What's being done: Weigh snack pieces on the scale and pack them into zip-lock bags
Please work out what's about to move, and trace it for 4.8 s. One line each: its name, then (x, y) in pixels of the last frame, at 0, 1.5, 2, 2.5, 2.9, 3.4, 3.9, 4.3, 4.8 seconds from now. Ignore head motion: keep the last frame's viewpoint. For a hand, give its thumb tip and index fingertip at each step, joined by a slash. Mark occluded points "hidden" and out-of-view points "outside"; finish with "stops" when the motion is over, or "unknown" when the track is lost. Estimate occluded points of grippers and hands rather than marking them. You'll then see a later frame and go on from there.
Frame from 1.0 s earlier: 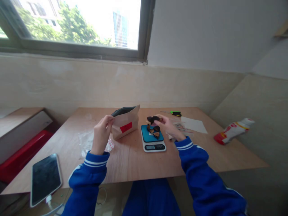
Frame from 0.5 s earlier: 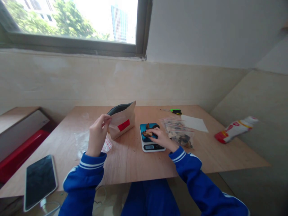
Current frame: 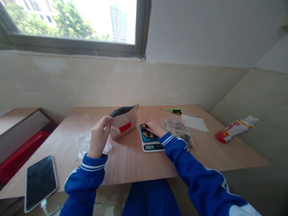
clear zip-lock bag with red seal: hidden hidden hidden hidden (110, 144) (136, 148) (135, 136) (132, 136) (132, 137)
stack of empty zip-lock bags: (86, 144) (86, 144) (86, 144) (91, 145) (93, 149) (97, 155) stops
large tan snack piece: hidden (170, 134) (174, 160) (176, 158) (177, 156) stops
left hand: (113, 122)/(113, 122) (116, 123)/(101, 109) (109, 143)/(106, 139) (106, 143)/(106, 146) (113, 151)/(112, 154) (126, 154)/(122, 165) (125, 141)/(123, 149) (127, 139)/(125, 145) (126, 141)/(124, 145)
right hand: (145, 128)/(144, 125) (171, 135)/(171, 130) (176, 162)/(175, 158) (179, 160)/(177, 157) (160, 156)/(155, 151) (142, 156)/(144, 162) (152, 138)/(150, 125) (151, 136)/(148, 127) (153, 135)/(154, 133)

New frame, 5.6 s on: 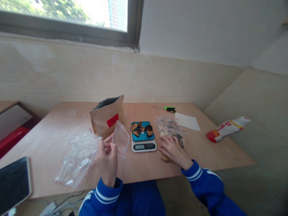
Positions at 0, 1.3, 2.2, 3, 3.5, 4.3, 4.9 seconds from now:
clear zip-lock bag with red seal: (120, 138) (118, 144) (123, 137) (127, 136) (123, 134) (122, 135) (124, 136)
handful of brown dried snack pieces: (141, 129) (141, 129) (141, 129) (140, 129) (137, 129) (137, 129) (140, 117)
left hand: (113, 143)/(111, 150) (109, 149)/(106, 158) (117, 140)/(114, 146) (121, 139)/(118, 145) (128, 138)/(127, 140) (116, 137)/(114, 143) (118, 137)/(116, 142)
right hand: (161, 146)/(161, 147) (147, 131)/(147, 114) (147, 127)/(145, 127) (144, 122)/(147, 130) (138, 116)/(136, 126) (134, 134)/(132, 127) (135, 119)/(134, 114)

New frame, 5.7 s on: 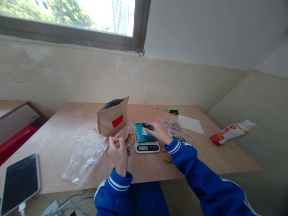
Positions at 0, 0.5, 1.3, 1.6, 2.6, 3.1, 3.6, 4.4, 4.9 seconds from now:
clear zip-lock bag with red seal: (128, 139) (128, 141) (144, 149) (146, 151) (145, 143) (141, 143) (138, 141) (140, 142) (136, 144)
handful of brown dried snack pieces: (130, 141) (129, 144) (144, 154) (146, 149) (144, 145) (140, 146) (137, 145) (140, 144) (137, 147)
left hand: (120, 137)/(119, 143) (117, 138)/(118, 142) (125, 141)/(127, 136) (136, 147)/(135, 143) (121, 136)/(121, 138) (119, 133)/(120, 136) (118, 133)/(119, 135) (127, 136)/(126, 136) (131, 139)/(130, 138)
right hand: (145, 129)/(145, 127) (133, 144)/(142, 127) (158, 145)/(149, 134) (156, 149)/(145, 134) (169, 135)/(164, 137) (165, 133)/(157, 135) (154, 135)/(148, 137) (151, 133)/(152, 135) (136, 139)/(136, 139)

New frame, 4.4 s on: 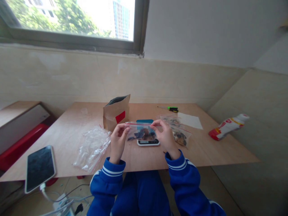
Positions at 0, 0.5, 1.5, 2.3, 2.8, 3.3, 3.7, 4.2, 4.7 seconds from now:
clear zip-lock bag with red seal: (141, 133) (137, 135) (136, 136) (137, 136) (138, 135) (138, 136) (138, 135) (138, 138) (146, 141)
handful of brown dried snack pieces: (141, 134) (138, 137) (135, 138) (137, 138) (138, 136) (138, 137) (139, 137) (139, 140) (149, 144)
left hand: (129, 127)/(128, 128) (133, 130)/(132, 130) (130, 130)/(130, 130) (133, 131)/(132, 129) (134, 130)/(134, 130) (132, 131)/(131, 130) (127, 129)/(130, 132) (123, 128)/(127, 133) (131, 128)/(136, 133)
right hand: (151, 125)/(151, 127) (137, 130)/(138, 130) (136, 128)/(134, 132) (137, 129)/(136, 132) (142, 127)/(139, 131) (142, 128)/(140, 130) (142, 130)/(141, 131) (149, 131)/(146, 135) (159, 132)/(157, 136)

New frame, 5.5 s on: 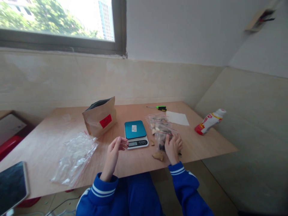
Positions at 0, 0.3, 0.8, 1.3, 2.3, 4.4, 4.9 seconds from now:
brown paper pouch with red label: (101, 118) (101, 118) (101, 118) (101, 118) (101, 118) (108, 128) (110, 124)
clear zip-lock bag with red seal: (166, 141) (164, 133) (164, 129) stops
handful of brown dried snack pieces: (164, 146) (162, 136) (165, 133) stops
large tan snack piece: (158, 156) (158, 156) (157, 155) (139, 127) stops
left hand: (121, 136)/(127, 141) (138, 148)/(140, 146) (120, 150)/(122, 149) (110, 155)/(113, 153) (86, 132)/(88, 126) (110, 133)/(110, 136) (103, 122)/(102, 125)
right hand: (169, 136)/(172, 133) (166, 124)/(168, 123) (155, 160)/(153, 153) (138, 130)/(137, 127) (154, 141)/(153, 141) unknown

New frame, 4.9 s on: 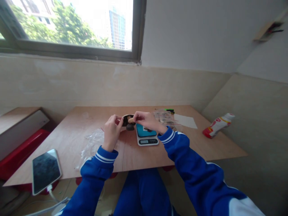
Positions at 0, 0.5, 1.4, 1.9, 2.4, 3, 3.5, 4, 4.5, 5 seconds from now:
brown paper pouch with red label: (126, 122) (125, 114) (124, 114) (124, 114) (124, 114) (125, 114) (126, 114) (126, 114) (127, 117) (124, 122)
dark brown snack piece: (130, 127) (122, 141) (122, 141) (122, 141) (128, 136) (145, 133) (145, 133) (145, 133) (145, 133) hidden
tan and dark snack piece: (131, 120) (138, 107) (139, 128) (139, 128) (139, 128) (139, 128) (139, 128) (139, 128) (139, 128) hidden
left hand: (123, 118)/(122, 121) (121, 108)/(121, 110) (119, 107)/(118, 109) (120, 107)/(119, 110) (119, 108)/(118, 111) (120, 108)/(119, 112) (121, 110)/(119, 113) (121, 111)/(120, 113) (125, 116)/(124, 119) (127, 128)/(127, 132)
right hand: (136, 122)/(134, 123) (141, 111)/(143, 107) (146, 123)/(143, 124) (125, 139)/(123, 136) (127, 140)/(125, 134) (146, 121)/(144, 120) (145, 121)/(145, 121) (145, 123)/(145, 122) (136, 117)/(129, 120) unknown

